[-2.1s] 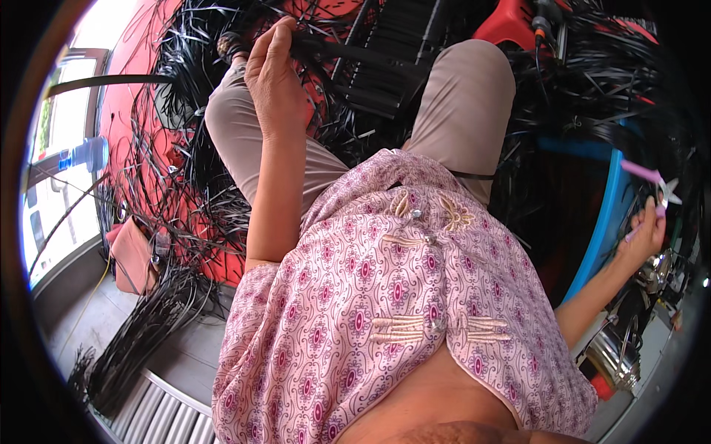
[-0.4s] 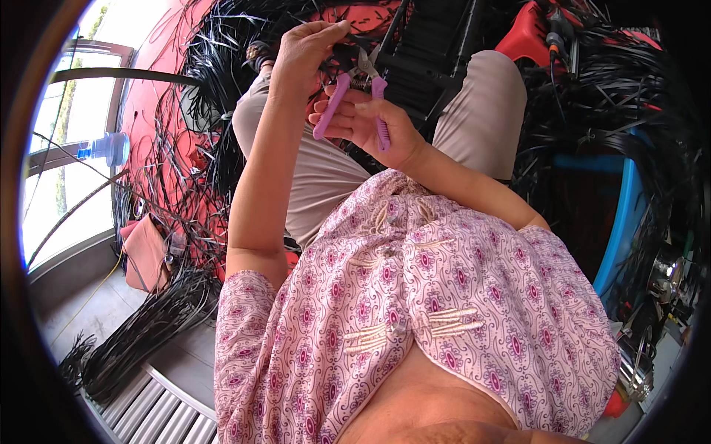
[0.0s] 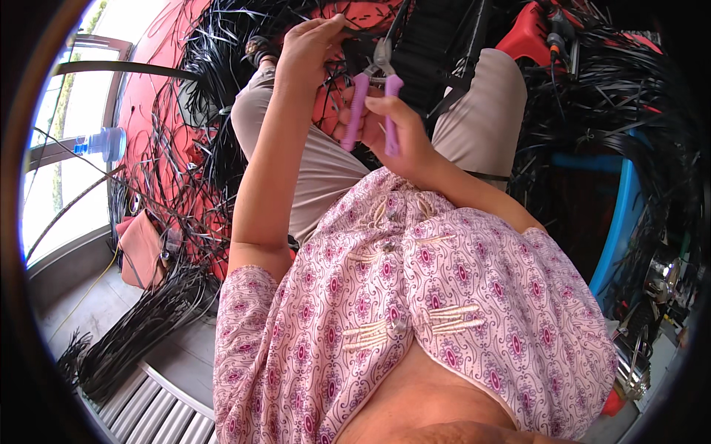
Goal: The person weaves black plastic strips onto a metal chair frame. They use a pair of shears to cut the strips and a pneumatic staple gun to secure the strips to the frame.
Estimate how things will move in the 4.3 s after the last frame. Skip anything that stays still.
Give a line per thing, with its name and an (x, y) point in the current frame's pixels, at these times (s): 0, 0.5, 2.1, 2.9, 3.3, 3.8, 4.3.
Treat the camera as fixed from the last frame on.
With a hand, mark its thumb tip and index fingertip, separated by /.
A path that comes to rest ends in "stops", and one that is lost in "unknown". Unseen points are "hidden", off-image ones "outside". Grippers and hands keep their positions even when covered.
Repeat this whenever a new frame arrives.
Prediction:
purple-handled shears: (377, 89) (660, 240) hidden hidden hidden hidden hidden
black metal chair frame: (428, 58) (415, 63) (418, 74) (450, 65) (441, 69) (443, 69) (439, 74)
short black plastic strip: hidden hidden hidden (362, 74) (360, 82) (398, 96) (352, 76)
left hand: (342, 17)/(345, 23) (340, 25)/(350, 27) (302, 81)/(311, 79) (342, 85)/(346, 69) (346, 93)/(352, 87) (386, 103)/(389, 103) (348, 90)/(354, 93)
right hand: (381, 99)/(338, 92) (652, 224)/(654, 239) (487, 9)/outside (490, 3)/outside (483, 5)/outside (480, 6)/outside (475, 4)/outside

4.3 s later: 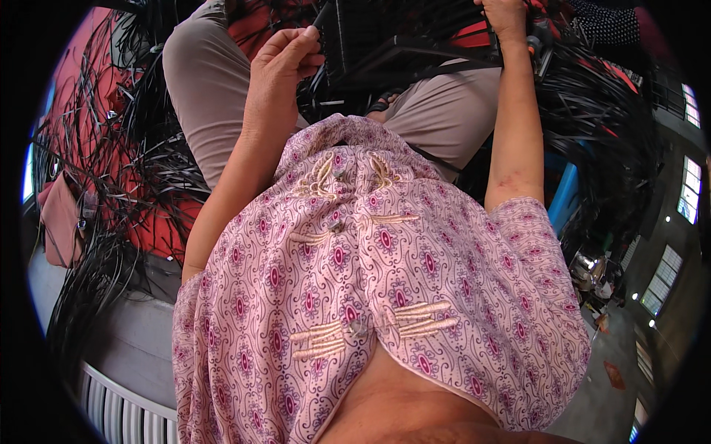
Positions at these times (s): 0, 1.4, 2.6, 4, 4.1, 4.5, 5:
black metal chair frame: (405, 39) (374, 48) (411, 28) (418, 21) (413, 25) (415, 51) (439, 80)
long black plastic strip: (435, 160) (435, 160) hidden hidden hidden (388, 133) (388, 131)
short black plastic strip: (321, 19) hidden (282, 35) (412, 43) hidden hidden hidden
left hand: (312, 32)/(316, 38) (305, 27)/(314, 34) (281, 44)/(284, 46) (394, 42)/(398, 38) (387, 54)/(392, 50) (358, 109)/(362, 104) (359, 115)/(367, 106)
right hand: outside (397, 41)/(404, 25) (542, 19)/(543, 7) (565, 63)/(561, 48) (550, 70)/(548, 55) (485, 157)/(501, 120) (494, 208)/(506, 148)

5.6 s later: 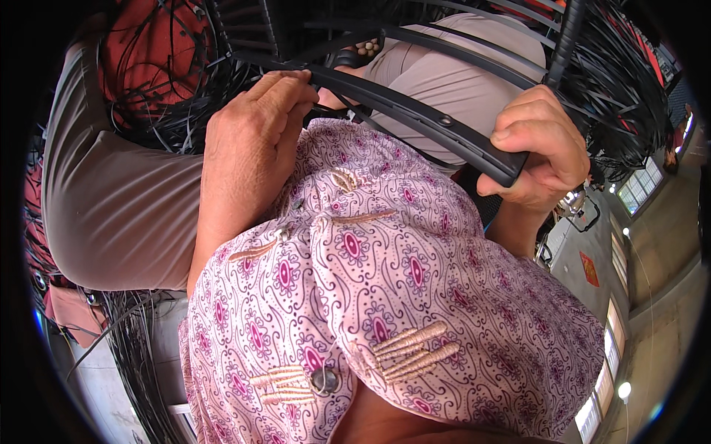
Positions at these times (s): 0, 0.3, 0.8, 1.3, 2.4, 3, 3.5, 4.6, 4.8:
black metal chair frame: (405, 39) (403, 39) (406, 39) (406, 38) (367, 16) (377, 14) (395, 31) stops
long black plastic strip: (378, 129) (377, 129) (379, 128) (377, 128) (351, 118) (361, 121) (372, 125) stops
left hand: (303, 104)/(306, 95) (299, 108)/(302, 96) (299, 106)/(305, 94) (299, 107)/(303, 95) (324, 137)/(325, 126) (322, 120)/(321, 109) (315, 122)/(316, 113) (318, 127)/(319, 116) unknown
right hand: (461, 192)/(496, 133) (460, 193)/(494, 132) (459, 194)/(496, 134) (457, 196)/(495, 137) (493, 191)/(532, 129) (506, 182)/(535, 122) (498, 165)/(525, 115) (495, 169)/(525, 118) (495, 170)/(525, 118)

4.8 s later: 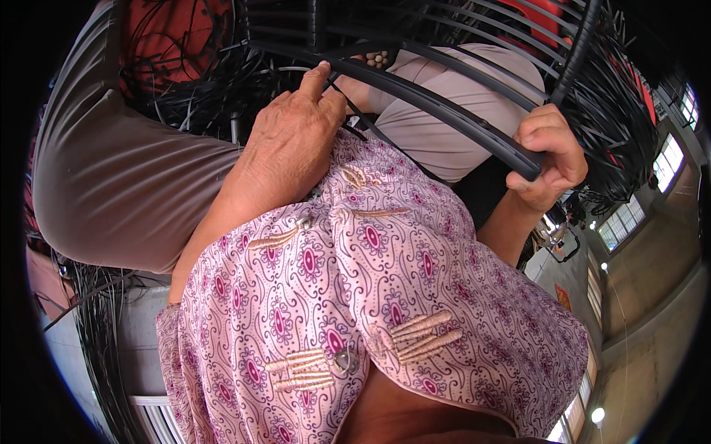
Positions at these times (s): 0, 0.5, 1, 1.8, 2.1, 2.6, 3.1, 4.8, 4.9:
black metal chair frame: (417, 39) (417, 38) (418, 37) (435, 47) (459, 53) (449, 47) outside outside outside
long black plastic strip: (376, 131) (377, 132) (376, 131) (365, 127) (369, 126) (361, 112) (347, 87) (381, 97) (381, 97)
right hand: (494, 181)/(525, 137) (495, 183)/(525, 136) (493, 181)/(526, 134) (487, 175)/(519, 135) (486, 166)/(518, 130) (469, 124)/(490, 89) (414, 27)/(450, 13) (510, 84)/(509, 74) (521, 104)/(521, 94)

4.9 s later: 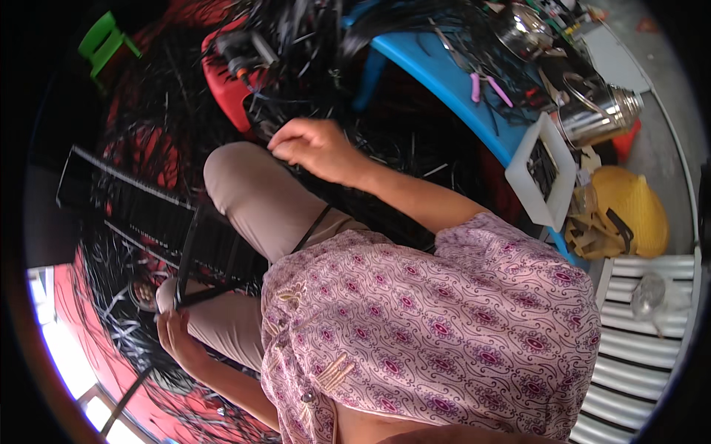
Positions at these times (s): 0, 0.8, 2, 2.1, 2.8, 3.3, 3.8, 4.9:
short black plastic strip: hidden hidden hidden hidden (255, 292) (248, 302) stops
left hand: (176, 319)/(174, 314) (174, 317)/(181, 316) (176, 319)/(182, 316) (175, 318)/(182, 314) (226, 320)/(231, 315) (235, 317)/(239, 312) (242, 310)/(245, 312) (247, 317)/(236, 315)
right hand: (291, 147)/(286, 142) (492, 118)/(496, 112) (464, 109)/(475, 103) (466, 113)/(473, 106) (285, 277)/(273, 274) (257, 294)/(247, 285) (247, 293)/(254, 294) (247, 300)/(252, 298)

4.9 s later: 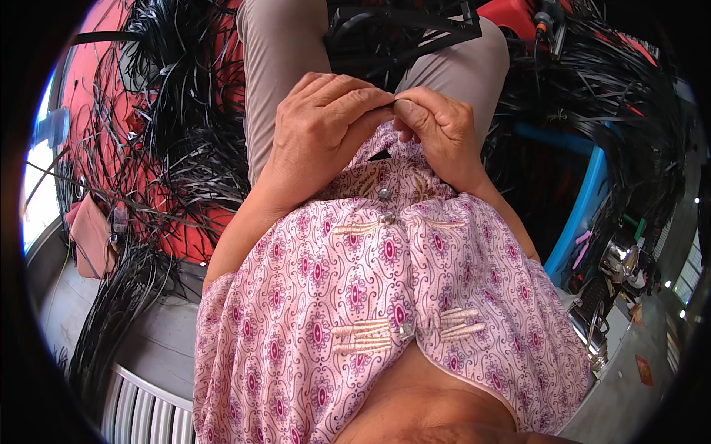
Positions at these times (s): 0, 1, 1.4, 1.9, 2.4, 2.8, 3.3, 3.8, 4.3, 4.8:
short black plastic strip: (394, 102) (383, 101) (443, 110) (514, 152) (504, 147) hidden hidden hidden hidden hidden
short black plastic strip: hidden hidden hidden hidden hidden hidden hidden hidden (611, 290) (569, 166)
left hand: (375, 110)/(380, 94) (366, 108)/(374, 96) (427, 110)/(432, 99) (508, 151)/(509, 145) (497, 148)/(500, 136) (516, 138)/(521, 114) (512, 142)/(509, 134) (517, 135)/(509, 133) (519, 132)/(512, 131) (531, 150)/(525, 141)
right hand: (400, 103)/(394, 109) (403, 111)/(398, 107) (462, 126)/(457, 121) (572, 195)/(575, 187) (568, 273)/(573, 267) (570, 269)/(571, 269) (573, 263)/(577, 258) (570, 258)/(572, 257) (610, 281)/(608, 282) (565, 172)/(562, 163)

